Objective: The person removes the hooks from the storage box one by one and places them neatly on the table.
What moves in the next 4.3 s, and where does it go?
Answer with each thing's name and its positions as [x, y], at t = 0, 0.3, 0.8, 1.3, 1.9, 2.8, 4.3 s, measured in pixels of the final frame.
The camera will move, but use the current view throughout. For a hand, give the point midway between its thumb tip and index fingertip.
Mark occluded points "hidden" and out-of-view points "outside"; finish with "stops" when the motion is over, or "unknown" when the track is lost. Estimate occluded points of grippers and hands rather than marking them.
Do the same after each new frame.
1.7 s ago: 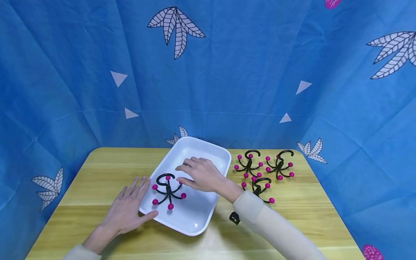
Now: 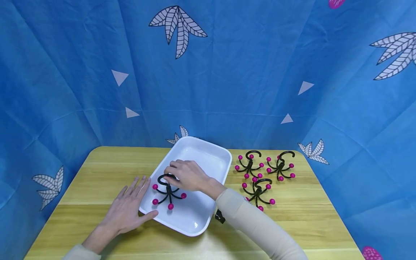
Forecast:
black hook with pink ball tips: [169, 191] [171, 189] [177, 186] [189, 182] [203, 181] [229, 179] [278, 170]
right hand: [167, 177] [169, 176] [177, 171] [191, 169] [207, 168] [233, 166] [289, 158]

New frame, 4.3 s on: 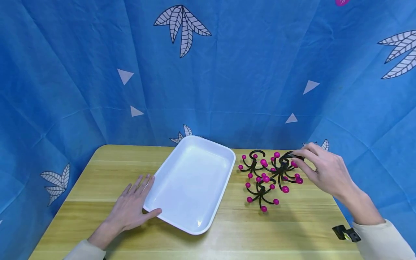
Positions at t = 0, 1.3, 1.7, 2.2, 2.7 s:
black hook with pink ball tips: [282, 170] [298, 186] [297, 191] [296, 193] hidden
right hand: [293, 158] [308, 174] [305, 180] [306, 181] unknown

